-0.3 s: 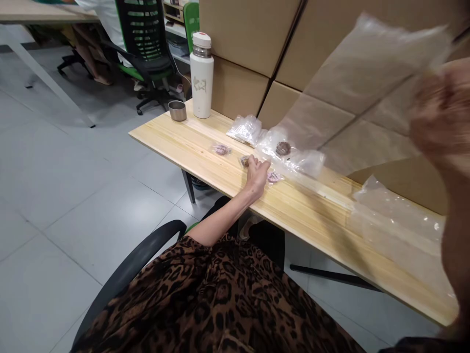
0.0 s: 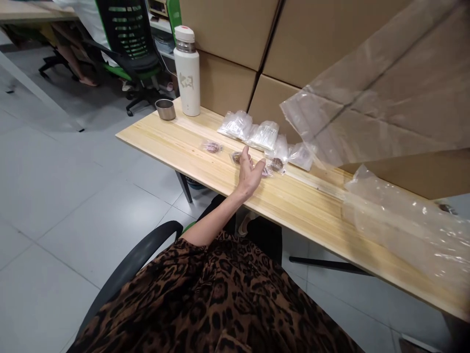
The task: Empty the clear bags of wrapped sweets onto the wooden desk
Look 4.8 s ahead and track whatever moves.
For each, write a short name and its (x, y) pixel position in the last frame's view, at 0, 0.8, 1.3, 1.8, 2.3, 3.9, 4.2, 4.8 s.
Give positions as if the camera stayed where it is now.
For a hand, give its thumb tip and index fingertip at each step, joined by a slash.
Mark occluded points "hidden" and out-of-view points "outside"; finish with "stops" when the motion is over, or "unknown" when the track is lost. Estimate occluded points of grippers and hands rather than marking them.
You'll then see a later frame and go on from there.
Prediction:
clear plastic bag: (264, 135) (264, 135) (264, 135) (261, 132) (275, 129) hidden hidden (396, 219)
brown wrapped sweet: (236, 157) (244, 158) (268, 178) stops
left hand: (265, 156)/(247, 141) (250, 160)/(238, 146) (270, 162)/(263, 151) (263, 127)/(259, 133) (264, 149)/(264, 139) (247, 177)/(252, 154) (247, 179)/(254, 158) (250, 178)/(257, 161)

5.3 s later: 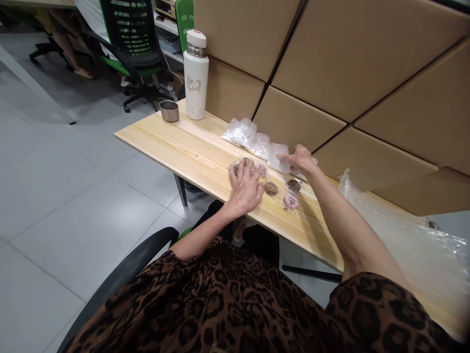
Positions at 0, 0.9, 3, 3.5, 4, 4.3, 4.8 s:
clear plastic bag: (279, 157) (298, 153) hidden hidden (417, 240) stops
left hand: (259, 185)/(263, 169) (274, 145)/(279, 149) (285, 217)/(301, 197) (274, 199)/(284, 193) (283, 205)/(285, 193) (284, 205)/(285, 193) (289, 174)/(290, 171)
right hand: (278, 154)/(289, 155) (308, 164)/(295, 161) unknown

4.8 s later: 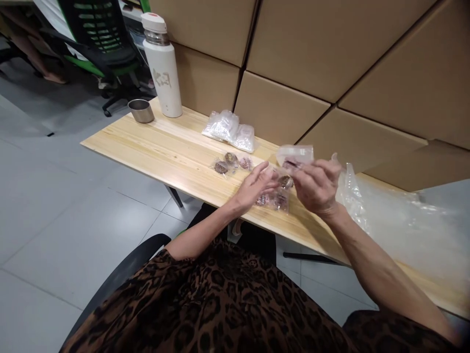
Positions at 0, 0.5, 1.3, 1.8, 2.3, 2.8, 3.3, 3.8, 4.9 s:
clear plastic bag: (295, 157) (283, 160) hidden hidden (383, 218) stops
clear plastic bag: (245, 137) (245, 137) (245, 137) (245, 137) (245, 137) (243, 139) (259, 155) (268, 163) hidden
left hand: (271, 167)/(275, 162) (266, 165)/(269, 154) (270, 181)/(259, 155) (267, 183)/(260, 155) (269, 181)/(261, 158) (266, 180)/(260, 159) (232, 151)/(246, 149) (254, 166)/(252, 151) (255, 169)/(247, 145)
right hand: (289, 174)/(287, 174) (289, 170)/(283, 162) unknown

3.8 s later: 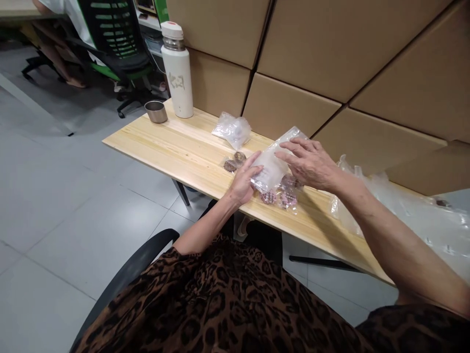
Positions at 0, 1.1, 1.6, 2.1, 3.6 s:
clear plastic bag: (278, 162) hidden hidden (409, 213) (409, 213)
clear plastic bag: (234, 129) (234, 129) (234, 129) (234, 129) (268, 152)
left hand: (263, 165)/(261, 151) (265, 168)/(257, 144) (274, 179)/(270, 152) (272, 178)/(271, 158) (265, 159)/(272, 157)

